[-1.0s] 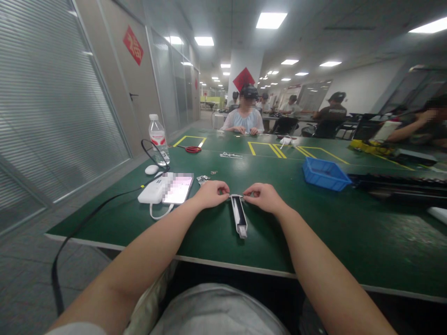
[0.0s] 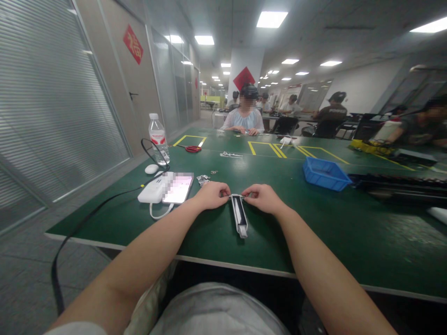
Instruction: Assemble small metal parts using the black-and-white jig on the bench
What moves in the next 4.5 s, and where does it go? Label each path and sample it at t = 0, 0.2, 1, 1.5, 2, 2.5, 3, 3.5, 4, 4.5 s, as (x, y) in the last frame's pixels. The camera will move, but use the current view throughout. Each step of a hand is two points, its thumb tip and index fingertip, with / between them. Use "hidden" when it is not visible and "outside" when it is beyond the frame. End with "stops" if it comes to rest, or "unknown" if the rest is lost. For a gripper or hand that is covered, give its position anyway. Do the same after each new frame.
left hand: (227, 199)/(229, 197) (227, 199)/(229, 197) (227, 199)/(229, 197) (228, 199)/(230, 197) (227, 199)/(229, 197) (227, 200)/(229, 198) (230, 200)/(231, 196) (231, 202)/(234, 191) (208, 186)/(219, 177) (210, 186)/(217, 180)

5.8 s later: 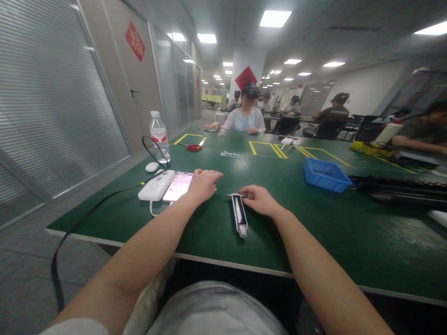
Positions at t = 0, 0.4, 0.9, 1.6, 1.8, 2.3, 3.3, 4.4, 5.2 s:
left hand: (212, 184)/(223, 178) (214, 188)/(220, 183) (215, 188)/(220, 184) (216, 190)/(221, 185) (215, 190)/(221, 185) (223, 192)/(229, 187) (220, 193)/(229, 188) (222, 198)/(231, 188) (224, 199)/(232, 190)

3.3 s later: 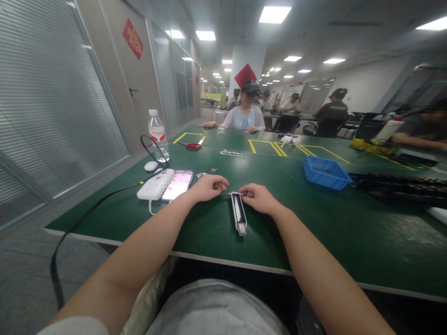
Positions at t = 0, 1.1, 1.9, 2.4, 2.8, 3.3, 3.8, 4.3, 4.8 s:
left hand: (219, 191)/(229, 187) (221, 196)/(230, 186) (224, 198)/(231, 188) (225, 196)/(232, 190) (226, 196)/(232, 190) (227, 196)/(233, 191) stops

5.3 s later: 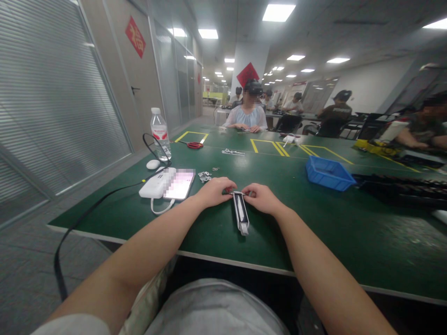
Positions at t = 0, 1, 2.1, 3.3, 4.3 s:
left hand: (232, 196)/(235, 191) (230, 196)/(235, 190) (216, 190)/(221, 184) (237, 186)/(236, 180) (240, 188)/(238, 181)
right hand: (245, 197)/(241, 196) (245, 197)/(241, 196) (247, 197)/(240, 195) (239, 190)/(238, 186) (241, 187)/(239, 187)

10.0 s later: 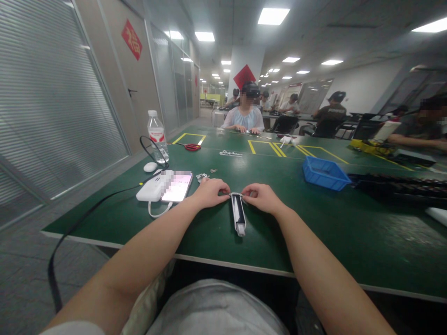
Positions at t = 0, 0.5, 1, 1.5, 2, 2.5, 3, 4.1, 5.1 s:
pile of small metal parts: (203, 177) (203, 177) (203, 177) (203, 177) (208, 179) (210, 180) (212, 183) (218, 187) (219, 190)
left hand: (230, 197)/(229, 195) (230, 197)/(229, 195) (225, 198)/(230, 193) (204, 182)/(210, 176) (204, 182)/(207, 175) (206, 184)/(210, 175) (206, 185)/(213, 180) (212, 186)/(217, 184) (222, 197)/(227, 189)

